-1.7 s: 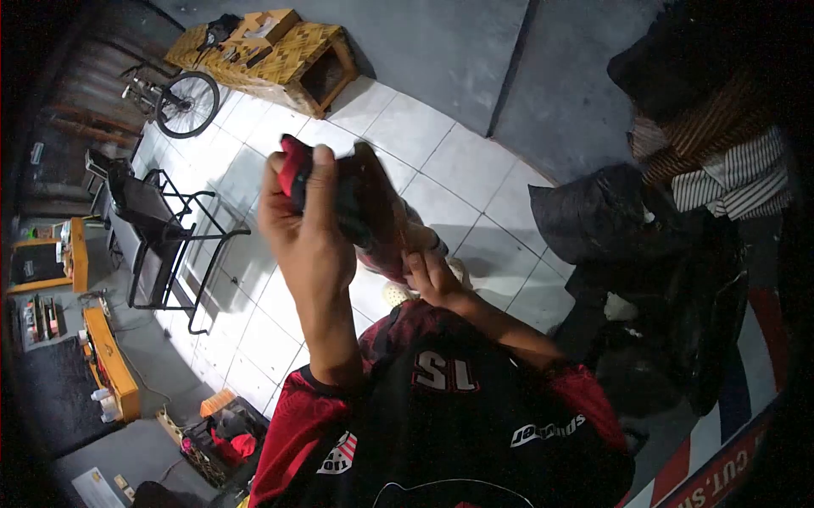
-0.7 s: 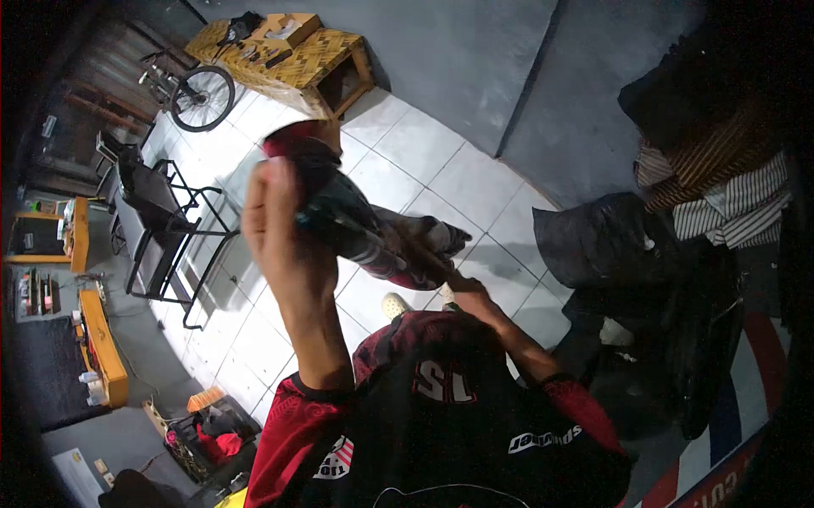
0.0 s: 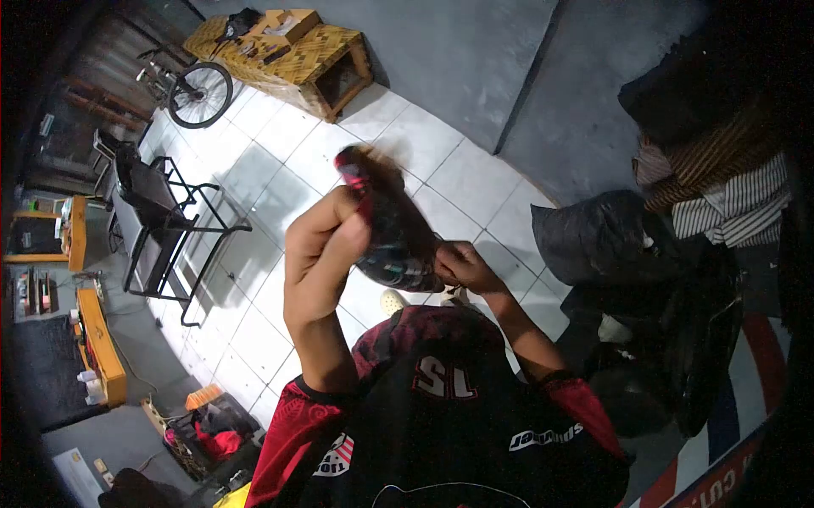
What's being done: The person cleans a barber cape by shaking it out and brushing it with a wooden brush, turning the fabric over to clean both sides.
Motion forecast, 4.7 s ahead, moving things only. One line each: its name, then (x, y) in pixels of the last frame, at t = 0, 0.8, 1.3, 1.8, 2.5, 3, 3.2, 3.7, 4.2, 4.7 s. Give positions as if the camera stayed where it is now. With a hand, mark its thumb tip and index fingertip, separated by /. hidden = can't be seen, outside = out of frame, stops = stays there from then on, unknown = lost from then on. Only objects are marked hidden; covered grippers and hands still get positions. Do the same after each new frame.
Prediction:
patterned barber cape: (388, 229) (394, 250) (363, 261) (361, 270) (364, 233) (373, 244) (376, 231) (346, 266) (323, 243) (360, 201)
wooden brush: (404, 203) (422, 231) (475, 252) (411, 271) (416, 260) (456, 203) (403, 194) (445, 238) (425, 281) (422, 180)
left hand: (357, 215)/(357, 239) (337, 244)/(353, 239) (284, 209)/(305, 211) (312, 278)/(323, 270) (305, 186)/(319, 178) (322, 184)/(328, 179) (350, 182)/(352, 177) (269, 193)/(283, 187) (239, 195)/(250, 184) (310, 198)/(313, 197)
right hand: (439, 253)/(438, 270) (448, 266)/(445, 284) (487, 274)/(492, 276) (448, 278)/(454, 286) (437, 284)/(434, 279) (468, 246)/(458, 250) (426, 262)/(419, 259) (467, 264)/(467, 269) (453, 295)/(447, 282) (422, 257)/(423, 250)

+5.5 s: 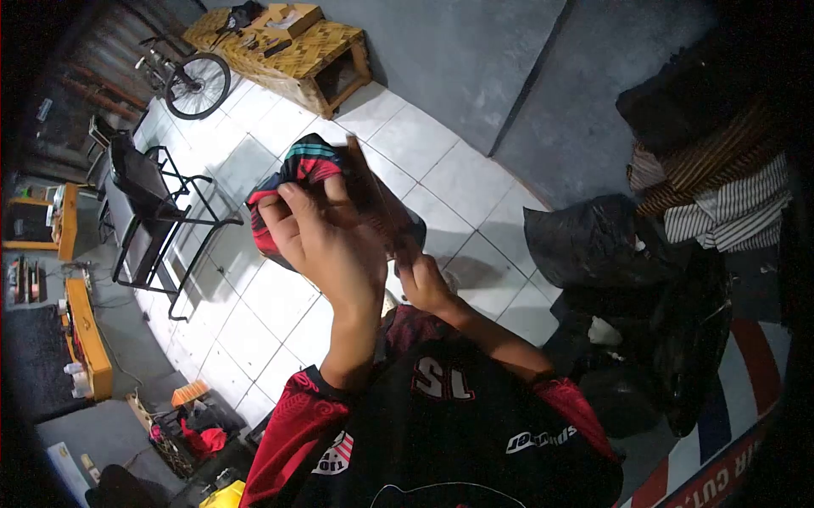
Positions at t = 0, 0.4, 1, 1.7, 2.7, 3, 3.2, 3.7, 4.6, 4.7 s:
patterned barber cape: (333, 188) (331, 218) (367, 238) (368, 189) (339, 183) (395, 212) (426, 228) (397, 255) (358, 262) (372, 258)
wooden brush: (373, 197) (449, 263) (421, 261) (394, 236) (442, 277) (473, 255) (465, 169) (458, 172) (400, 233) (406, 208)
left hand: (286, 186)/(299, 184) (248, 186)/(255, 177) (314, 180)/(312, 181) (304, 185)/(277, 149) (314, 219)/(211, 173) (323, 201)/(306, 195) (394, 244)/(359, 255) (374, 286)/(351, 283) (307, 250)/(317, 219) (307, 251)/(318, 231)
right hand: (401, 255)/(400, 249) (459, 280)/(454, 271) (452, 286)/(447, 273) (423, 272)/(419, 255) (458, 293)/(453, 286) (480, 284)/(475, 266) (459, 224)/(457, 213) (442, 247)/(453, 228) (454, 265)/(455, 249) (448, 259)/(451, 247)

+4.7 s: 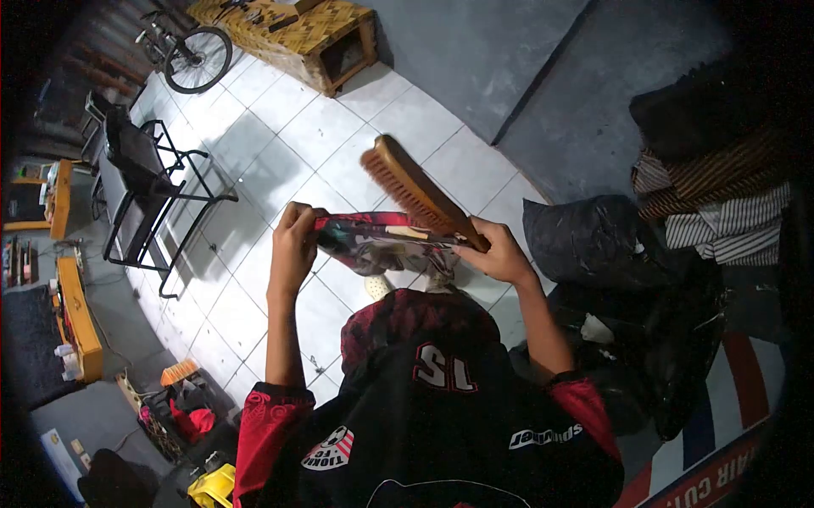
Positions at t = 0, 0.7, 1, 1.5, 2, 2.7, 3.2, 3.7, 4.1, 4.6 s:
patterned barber cape: (379, 244) (393, 252) (381, 240) (359, 252) (386, 273) (414, 250) (391, 254) (441, 248) (404, 261) (451, 246)
wooden brush: (417, 193) (357, 292) (428, 204) (382, 205) (408, 189) (473, 164) (455, 264) (386, 200) (455, 266) (425, 219)
left hand: (309, 233)/(322, 213) (346, 209)/(342, 209) (346, 214)/(346, 187) (326, 268)/(339, 229) (340, 283)/(348, 255) (382, 246)/(358, 153) (319, 268)/(256, 139) (413, 235)/(337, 103) (339, 230)/(265, 131) (420, 300)/(406, 152)
right hand: (458, 249)/(461, 236) (410, 318)/(412, 296) (441, 255)/(435, 254) (411, 238)/(411, 241) (447, 243)/(430, 260) (463, 225)/(446, 233) (455, 274)/(457, 271) (419, 254)/(407, 243) (457, 269)/(466, 270) (445, 236)/(439, 242)

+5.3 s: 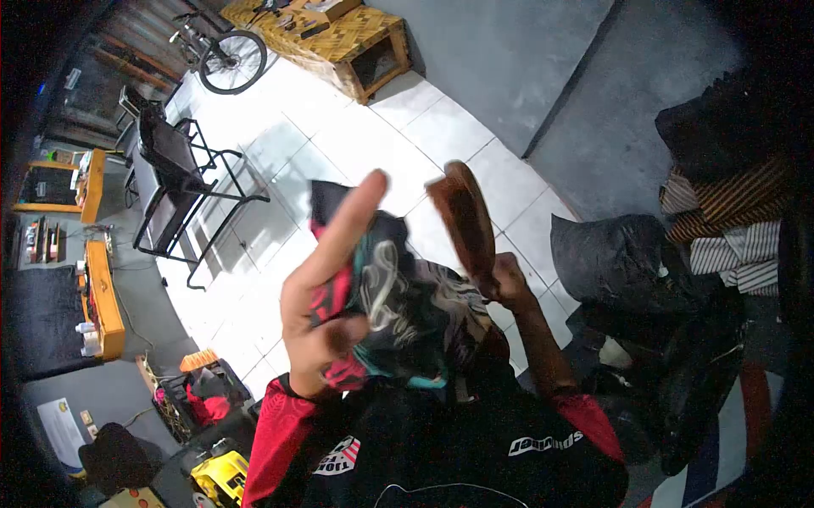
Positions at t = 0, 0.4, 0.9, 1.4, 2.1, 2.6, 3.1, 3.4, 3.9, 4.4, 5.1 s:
patterned barber cape: (401, 298) (315, 309) (377, 276) (298, 288) (297, 277) (348, 266) (321, 264) (353, 244) (341, 229) (325, 216) (328, 189)
wooden brush: (467, 226) (473, 282) (467, 185) (468, 282) (446, 277) (380, 210) (459, 235) (452, 228) (437, 214) (434, 278) (384, 238)
left hand: (325, 317)/(309, 176) (233, 329)/(214, 182) (367, 288)/(314, 155) (230, 286)/(196, 189) (233, 257)/(195, 176) (317, 242)/(279, 156) (269, 243)/(220, 193) (306, 199)/(237, 165) (264, 196)/(223, 185) (251, 176)/(191, 181) (259, 160)/(235, 157)
right hand: (483, 259)/(476, 279) (477, 284)/(491, 287) (456, 253)/(449, 253) (478, 284)/(485, 292) (465, 291)/(468, 286) (411, 282)/(404, 264) (476, 258)/(478, 270) (417, 298)/(413, 279) (459, 260)/(462, 264) (451, 287)/(452, 281) (421, 272)/(413, 263)

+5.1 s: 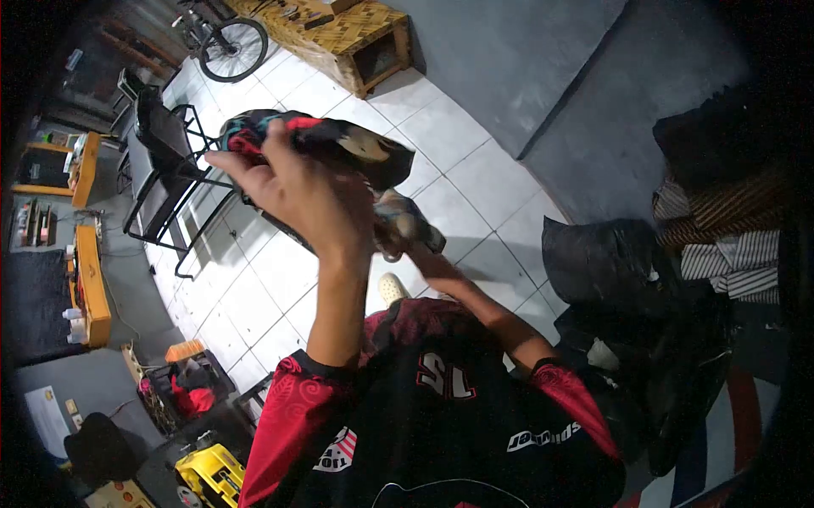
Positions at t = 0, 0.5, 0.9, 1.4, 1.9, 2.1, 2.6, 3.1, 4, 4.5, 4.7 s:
patterned barber cape: (346, 163) (365, 175) (342, 159) (365, 173) (351, 184) (293, 193) (339, 175) (218, 217) (291, 181) (398, 194) (359, 205)
wooden brush: (382, 229) (453, 167) (410, 247) (420, 244) (422, 178) (439, 225) (385, 239) (465, 275) (465, 293) (446, 276) (440, 270)
left hand: (278, 127)/(252, 123) (284, 144)/(280, 141) (263, 155)/(256, 142) (293, 141)/(279, 129) (308, 201)/(263, 157) (184, 223)/(161, 172) (256, 186)/(223, 143) (85, 322)/(77, 263) (160, 198)/(147, 138) (382, 182)/(330, 104) (303, 176)/(245, 89)
right hand: (417, 264)/(410, 255) (456, 230)/(439, 256) (445, 278)/(449, 276) (462, 253)/(464, 242) (444, 189)/(455, 181) (467, 230)/(479, 232) (421, 244)/(429, 227) (483, 263)/(493, 266) (478, 291)/(487, 290) (421, 263)/(414, 246) (455, 282)/(450, 271)

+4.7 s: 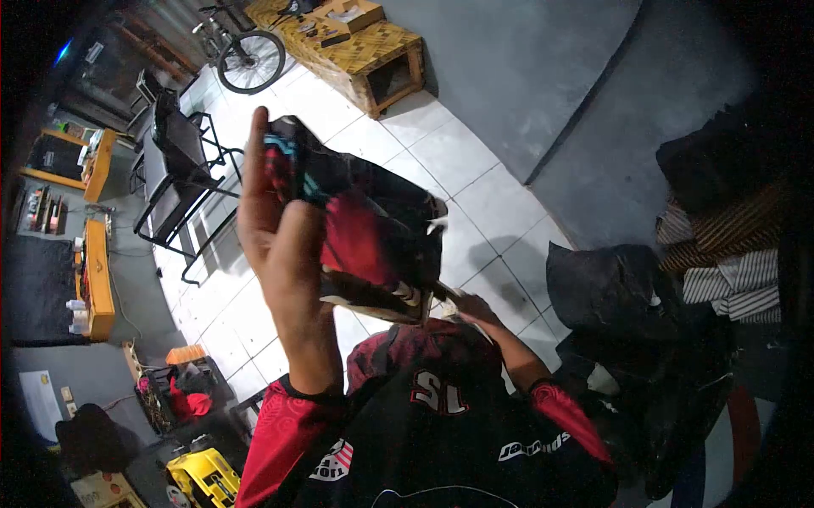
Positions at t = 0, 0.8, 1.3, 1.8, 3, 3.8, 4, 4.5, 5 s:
patterned barber cape: (362, 229) (375, 248) (398, 250) (366, 241) (385, 259) (412, 274) (419, 269) (395, 280) (407, 263)
wooden brush: (443, 292) (425, 273) (456, 188) (454, 292) (451, 254) (435, 246) (453, 199) (456, 285) (390, 294)
left hand: (313, 200)/(264, 116) (338, 237)/(304, 138) (362, 185)/(371, 164) (281, 184)/(299, 184) (358, 211)/(314, 188) (370, 276)/(366, 263) (387, 287)/(391, 268) (338, 313)/(343, 304) (395, 330)/(387, 323)
right hand: (457, 304)/(453, 294) (446, 299)/(449, 291) (469, 245)/(462, 260) (466, 308)/(472, 304) (469, 277)/(474, 293) (465, 286)/(471, 292) (479, 246)/(470, 264) (465, 292)/(479, 295) (444, 280)/(460, 295)

